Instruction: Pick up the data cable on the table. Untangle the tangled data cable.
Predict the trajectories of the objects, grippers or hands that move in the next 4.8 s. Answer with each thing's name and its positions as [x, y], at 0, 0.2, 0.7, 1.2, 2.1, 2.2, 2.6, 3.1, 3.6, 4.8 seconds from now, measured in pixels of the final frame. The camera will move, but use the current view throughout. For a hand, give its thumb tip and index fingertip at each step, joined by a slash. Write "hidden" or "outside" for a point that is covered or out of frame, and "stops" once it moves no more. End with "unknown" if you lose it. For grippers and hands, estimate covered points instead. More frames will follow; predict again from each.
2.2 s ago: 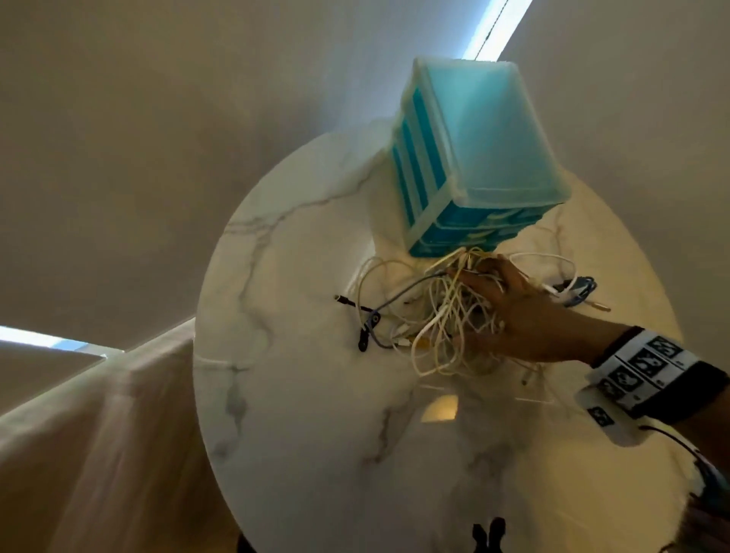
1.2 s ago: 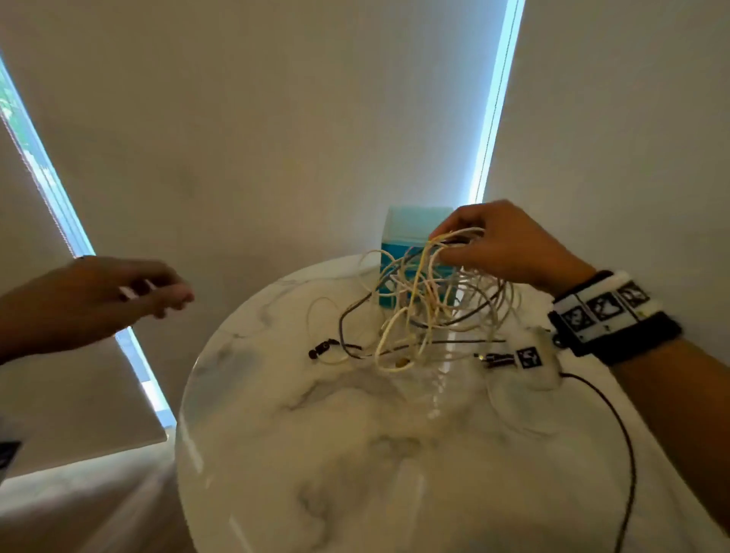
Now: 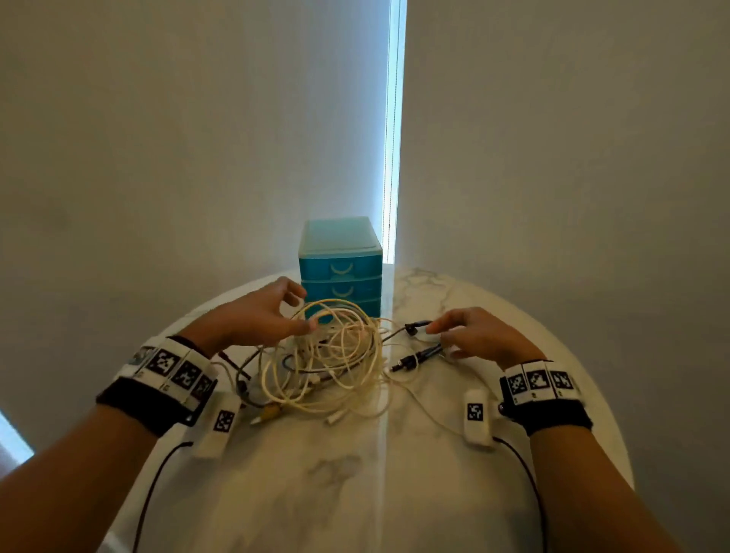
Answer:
tangled bundle of cables: [328, 359] [325, 361] [359, 362] [351, 359] [351, 359] [369, 350] [366, 371] [337, 368] [356, 373] [329, 379]
thin cream data cable: hidden hidden [481, 330] [319, 289] [335, 291] [382, 317] [384, 308] [272, 281] [375, 306] [228, 291]
left hand: [318, 327]/[305, 300] [290, 330]/[259, 297] [322, 342]/[304, 350] [286, 268]/[306, 269] [229, 224]/[227, 225] [314, 245]/[326, 243] [396, 305]/[396, 348] [191, 262]/[223, 258] [367, 315]/[379, 324] [337, 317]/[319, 364]
right hand: [444, 343]/[429, 337] [447, 360]/[444, 346] [448, 304]/[450, 299] [333, 288]/[338, 272] [408, 278]/[395, 276] [421, 269]/[408, 260] [401, 293]/[386, 271] [358, 341]/[355, 338] [390, 277]/[384, 259] [193, 291]/[146, 279]

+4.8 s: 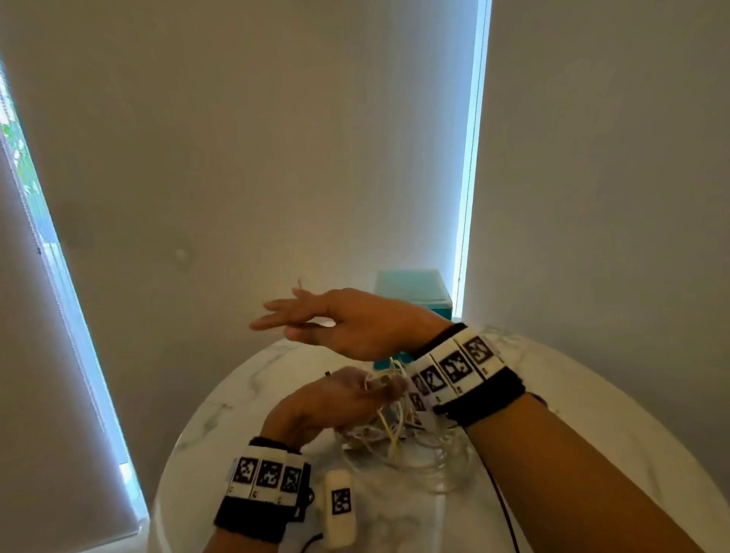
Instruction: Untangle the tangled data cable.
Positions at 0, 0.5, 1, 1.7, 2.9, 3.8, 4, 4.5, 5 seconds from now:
tangled bundle of cables: [394, 428] [383, 423] [402, 419] [415, 416] [409, 407] [399, 405] [399, 405] [399, 405] [387, 418]
thin cream data cable: [314, 331] [362, 367] [358, 339] [230, 419] stops
white USB data cable: hidden hidden hidden hidden [400, 325] [403, 324] [402, 338] [373, 325] [338, 336]
left hand: [407, 366]/[386, 410] [350, 348]/[350, 366] [388, 263]/[397, 253] [391, 353]/[389, 346] [394, 344]/[397, 345] [380, 336]/[380, 336] [390, 356]/[393, 344] [320, 312]/[339, 310] [287, 316]/[308, 320]
right hand: [289, 328]/[256, 315] [374, 380]/[375, 366] [400, 360]/[394, 345] [397, 435]/[404, 417] [402, 292]/[399, 287] [422, 313]/[410, 311] [426, 296]/[413, 292] [392, 336]/[393, 329] [347, 398]/[356, 359]

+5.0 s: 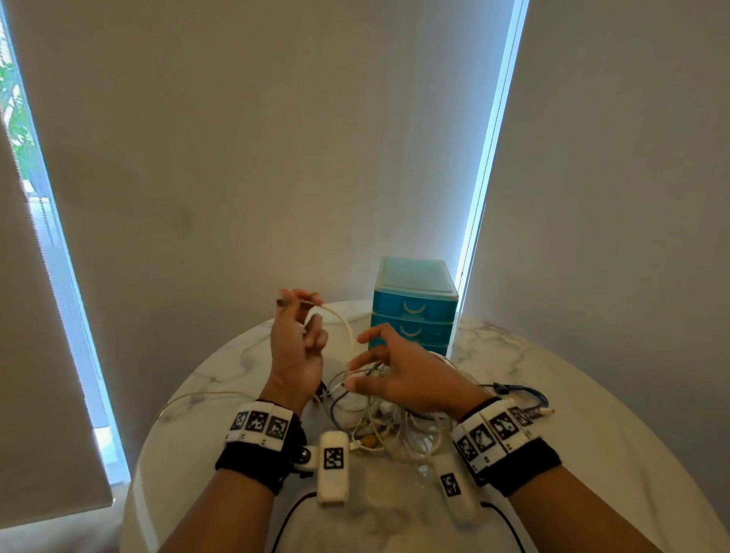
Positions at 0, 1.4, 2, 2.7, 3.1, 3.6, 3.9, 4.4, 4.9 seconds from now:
tangled bundle of cables: [394, 410] [441, 404] [435, 418] [441, 419] [430, 423] [437, 411] [434, 411] [431, 405] [446, 412]
white USB data cable: [340, 319] [398, 338] [410, 309] [431, 336] [399, 332] [356, 301] [341, 299] [370, 297] [442, 340]
left hand: [289, 293]/[310, 299] [378, 319]/[378, 332] [369, 293]/[384, 297] [397, 343]/[421, 328] [396, 334]/[391, 331] [350, 296]/[355, 294] [327, 289]/[327, 287] [353, 288]/[361, 288] [422, 334]/[425, 320]
right hand: [346, 384]/[357, 345] [419, 353]/[428, 357] [416, 358]/[416, 356] [440, 316]/[441, 304] [422, 363]/[432, 347] [450, 362]/[433, 333] [441, 354]/[430, 342] [431, 337]/[430, 333] [461, 302]/[471, 298]

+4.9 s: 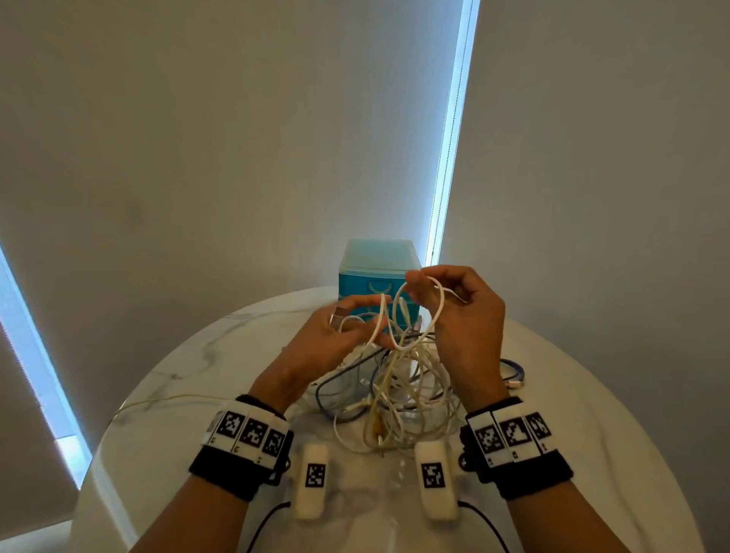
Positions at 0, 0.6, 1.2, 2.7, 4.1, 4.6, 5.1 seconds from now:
tangled bundle of cables: [394, 388] [385, 397] [392, 381] [397, 392] [362, 377] stops
white USB data cable: [401, 317] [394, 332] [334, 275] [383, 307] [334, 291] [375, 288] [319, 271]
left hand: [382, 313]/[385, 299] [380, 331]/[383, 330] [308, 269]/[321, 280] [389, 319]/[390, 319] [331, 275]/[343, 283] [330, 316]/[341, 319] [213, 272]/[227, 282]
right hand: [418, 277]/[428, 272] [397, 304]/[396, 298] [428, 339]/[415, 319] [435, 275]/[424, 279] [361, 293]/[363, 302] [457, 254]/[443, 249] [398, 267]/[378, 269]

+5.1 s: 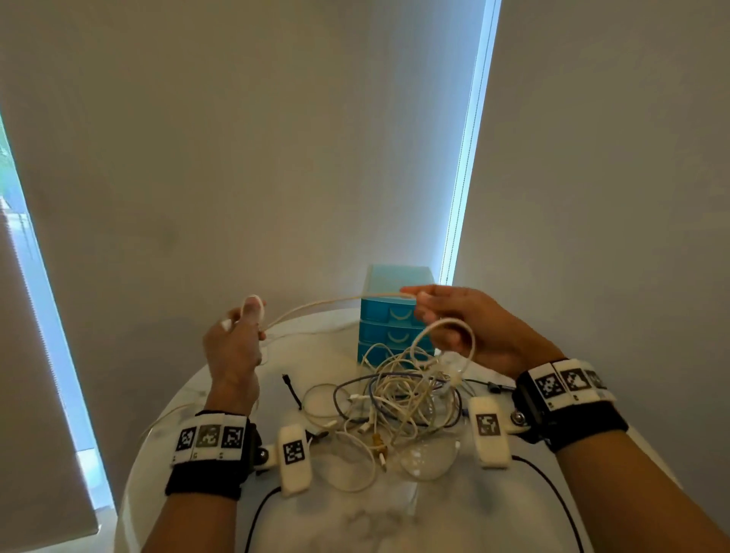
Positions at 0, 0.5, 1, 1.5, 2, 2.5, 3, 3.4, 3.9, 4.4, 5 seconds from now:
white USB data cable: [348, 299] [358, 304] [182, 302] [361, 331] [346, 330] [360, 346] [349, 295] [341, 312] [147, 224] [176, 434] [176, 434]
left hand: [250, 297]/[261, 306] [264, 272]/[265, 285] [309, 247]/[315, 288] [367, 282]/[377, 303] [289, 338]/[295, 352] [174, 386]/[159, 315] [354, 237]/[364, 280] [348, 232]/[371, 258] [248, 137]/[246, 163] [368, 309]/[363, 340] [393, 373]/[379, 372]
right hand: [424, 297]/[404, 298] [431, 268]/[440, 280] [385, 249]/[360, 242] [352, 352]/[334, 360] [455, 284]/[452, 284] [398, 267]/[379, 284] [339, 294]/[322, 316] [330, 327]/[316, 355] [415, 306]/[406, 305] [397, 393]/[399, 378] [400, 385]/[404, 385]

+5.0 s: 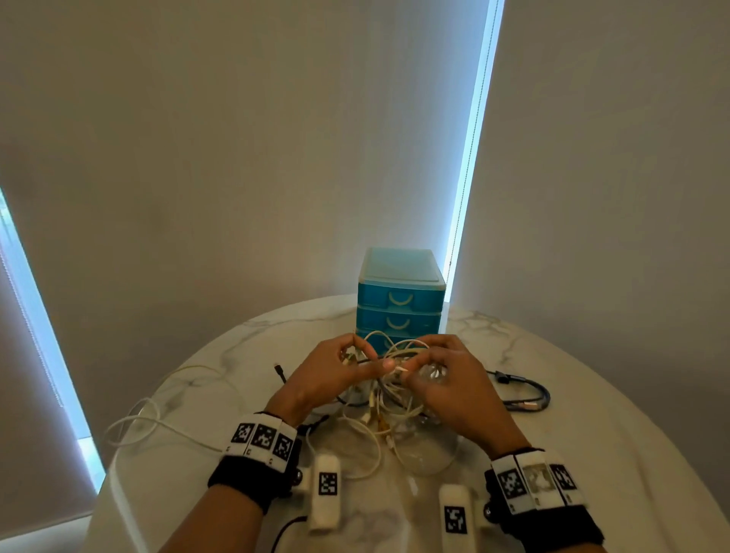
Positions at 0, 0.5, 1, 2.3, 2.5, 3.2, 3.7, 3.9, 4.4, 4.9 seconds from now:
tangled bundle of cables: [394, 388] [406, 379] [395, 384] [413, 391] [414, 402] [423, 391] [423, 408] [411, 404] [409, 405] [424, 390]
white USB data cable: hidden [434, 306] [353, 327] [428, 283] [422, 309] [473, 304] [436, 305] [422, 319] [410, 307] [474, 312]
left hand: [391, 362]/[376, 361] [373, 335]/[382, 327] [314, 287]/[338, 313] [398, 358]/[403, 352] [412, 351]/[419, 356] [407, 359]/[411, 329] [410, 354]/[420, 365] [388, 327]/[394, 332] [395, 325]/[402, 317] [399, 338]/[404, 324]
right hand: [398, 374]/[403, 374] [446, 331]/[449, 329] [396, 377]/[404, 353] [428, 274]/[419, 288] [447, 287]/[434, 292] [526, 288]/[505, 288] [472, 300]/[450, 296] [411, 345]/[431, 317] [401, 342]/[406, 346] [530, 299]/[522, 298]

